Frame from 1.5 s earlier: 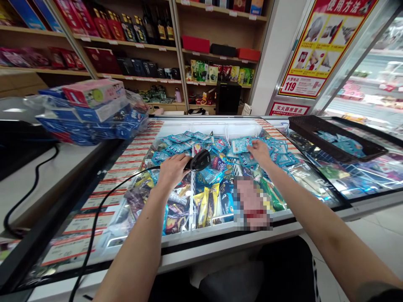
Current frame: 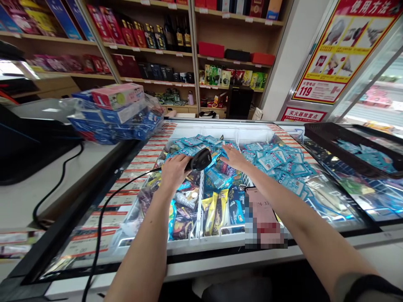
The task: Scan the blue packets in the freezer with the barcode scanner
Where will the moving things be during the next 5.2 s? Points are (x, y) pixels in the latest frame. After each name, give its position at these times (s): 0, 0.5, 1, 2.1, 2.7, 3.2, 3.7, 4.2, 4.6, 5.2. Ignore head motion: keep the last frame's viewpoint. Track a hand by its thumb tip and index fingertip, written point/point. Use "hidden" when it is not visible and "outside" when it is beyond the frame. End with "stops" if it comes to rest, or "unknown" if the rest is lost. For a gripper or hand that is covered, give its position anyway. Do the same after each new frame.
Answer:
black barcode scanner: (200, 160) (197, 158) (198, 160) (207, 162) (210, 162) (211, 163) (213, 166) (220, 170) (218, 170) (212, 168)
small blue packet: hidden hidden (216, 149) (225, 151) (226, 150) (231, 151) (261, 159) hidden hidden hidden
left hand: (190, 169)/(192, 160) (189, 167)/(190, 159) (190, 168)/(191, 160) (197, 171)/(200, 160) (199, 171)/(203, 160) (201, 172)/(204, 161) (203, 173)/(207, 163) (210, 177)/(214, 166) (208, 176)/(212, 167) (202, 175)/(206, 165)
right hand: (221, 158)/(222, 145) (217, 154)/(218, 147) (222, 152)/(225, 154) (230, 157)/(230, 146) (230, 158)/(232, 147) (237, 158)/(236, 145) (268, 164)/(268, 152) (267, 170)/(261, 165) (266, 174)/(255, 169) (226, 153)/(226, 147)

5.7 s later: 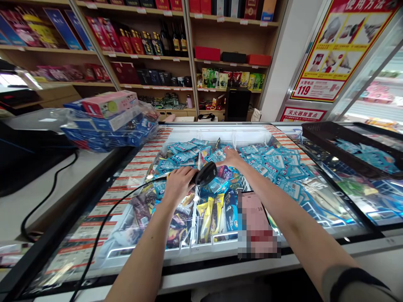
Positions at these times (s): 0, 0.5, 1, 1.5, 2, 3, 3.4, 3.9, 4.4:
black barcode scanner: (205, 174) (206, 174) (224, 165) (226, 168) (226, 167) (225, 167) (224, 168) (222, 168) (212, 173)
small blue packet: (217, 156) (230, 156) (241, 158) (241, 160) (241, 161) (248, 155) (255, 153) (252, 151) hidden
left hand: (194, 182)/(199, 172) (197, 181)/(200, 172) (214, 174)/(217, 164) (215, 175)/(219, 166) (216, 175)/(219, 166) (215, 176)/(218, 165) (215, 176)/(217, 166) (213, 177)/(216, 167) (201, 181)/(205, 171)
right hand: (216, 164)/(222, 154) (234, 157)/(236, 156) (246, 161)/(248, 161) (245, 162)/(247, 162) (245, 162)/(246, 162) (254, 157)/(255, 157) (260, 158)/(264, 148) (255, 163)/(248, 158) (243, 162)/(239, 160)

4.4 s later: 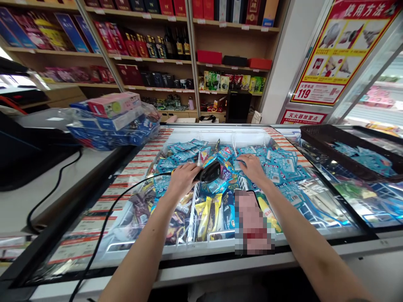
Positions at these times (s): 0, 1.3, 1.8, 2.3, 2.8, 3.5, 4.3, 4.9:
black barcode scanner: (209, 173) (170, 174) (190, 181) (187, 181) (185, 176) (191, 171) (213, 168) (220, 171)
bunch of blue packets: (184, 151) (181, 153) (198, 162) (205, 161) (212, 160) hidden hidden hidden
small blue packet: hidden hidden hidden hidden hidden (229, 156) (247, 155) (240, 161)
left hand: (199, 180)/(203, 170) (158, 185)/(161, 173) (178, 187)/(182, 177) (173, 188)/(180, 177) (172, 184)/(177, 174) (177, 180)/(182, 170) (202, 176)/(205, 166) (208, 178)/(212, 169)
right hand: (240, 163)/(236, 160) (170, 151)/(176, 147) (185, 160)/(188, 159) unknown

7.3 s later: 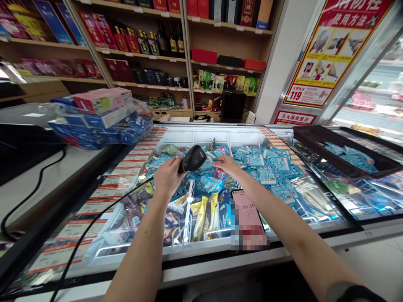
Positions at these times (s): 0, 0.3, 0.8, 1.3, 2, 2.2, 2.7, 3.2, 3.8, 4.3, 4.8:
black barcode scanner: (192, 159) (193, 158) (192, 159) (201, 163) (217, 171) (216, 170) (216, 171) (207, 166) (201, 164) stops
small blue packet: (210, 161) (213, 163) (217, 167) (244, 157) (242, 157) (242, 157) (241, 159) (262, 155) (260, 159) stops
left hand: (185, 169)/(184, 161) (185, 170)/(184, 160) (186, 170)/(184, 162) (193, 173)/(194, 164) (203, 178)/(209, 168) (204, 178)/(210, 168) (204, 177)/(210, 167) (196, 174)/(199, 165) (193, 172)/(193, 164) stops
right hand: (211, 164)/(214, 161) (217, 165)/(219, 165) (212, 174)/(219, 169) (246, 159)/(252, 162) (246, 160)/(246, 158) (246, 160)/(245, 158) (246, 161)/(245, 159) (265, 156)/(269, 149) (254, 160)/(253, 158) (223, 175)/(224, 162) (222, 180)/(225, 163)

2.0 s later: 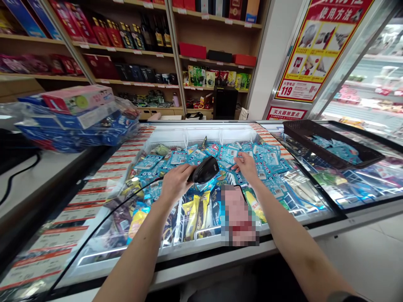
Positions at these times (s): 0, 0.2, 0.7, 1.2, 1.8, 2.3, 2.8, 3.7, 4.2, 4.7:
black barcode scanner: (205, 170) (204, 169) (204, 170) (194, 165) (188, 163) (186, 162) (187, 163) (189, 164) (187, 162) (193, 165)
small blue packet: (228, 155) (228, 155) (227, 156) (248, 152) (246, 156) (246, 156) (246, 156) (246, 156) (246, 156) hidden
small blue packet: hidden hidden hidden hidden hidden (206, 167) (206, 167) (210, 165) (212, 160) (221, 152)
left hand: (191, 178)/(197, 168) (191, 178)/(197, 167) (191, 177)/(198, 167) (183, 174)/(186, 165) (179, 172)/(180, 164) (178, 172)/(179, 164) (178, 173)/(179, 164) (181, 173)/(180, 165) (179, 172)/(179, 164) (182, 175)/(184, 166)
right hand: (234, 158)/(235, 155) (234, 158)/(234, 155) (234, 158)/(234, 156) (254, 153)/(257, 146) (243, 157)/(242, 156) (211, 174)/(213, 161) (211, 179)/(214, 162) (215, 173)/(214, 168) (219, 161)/(218, 157) (227, 157)/(229, 157)

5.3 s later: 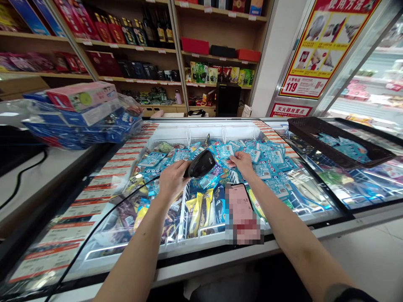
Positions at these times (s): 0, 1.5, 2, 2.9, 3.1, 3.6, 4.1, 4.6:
black barcode scanner: (201, 164) (196, 162) (191, 160) (183, 158) (185, 158) (199, 163) (205, 165) (207, 166)
small blue packet: (224, 152) (245, 151) (243, 152) hidden hidden hidden hidden hidden
small blue packet: hidden hidden hidden (206, 166) (210, 162) (230, 155) stops
left hand: (189, 174)/(193, 164) (186, 171)/(188, 163) (183, 170)/(183, 162) (176, 169)/(175, 159) (177, 169)/(176, 159) (189, 172)/(190, 164) (194, 175)/(197, 164) (196, 176)/(199, 165)
right hand: (229, 156)/(233, 157) (254, 148)/(255, 143) (237, 154)/(237, 150) (206, 176)/(213, 165) (214, 166)/(218, 162) (235, 159)/(240, 158) stops

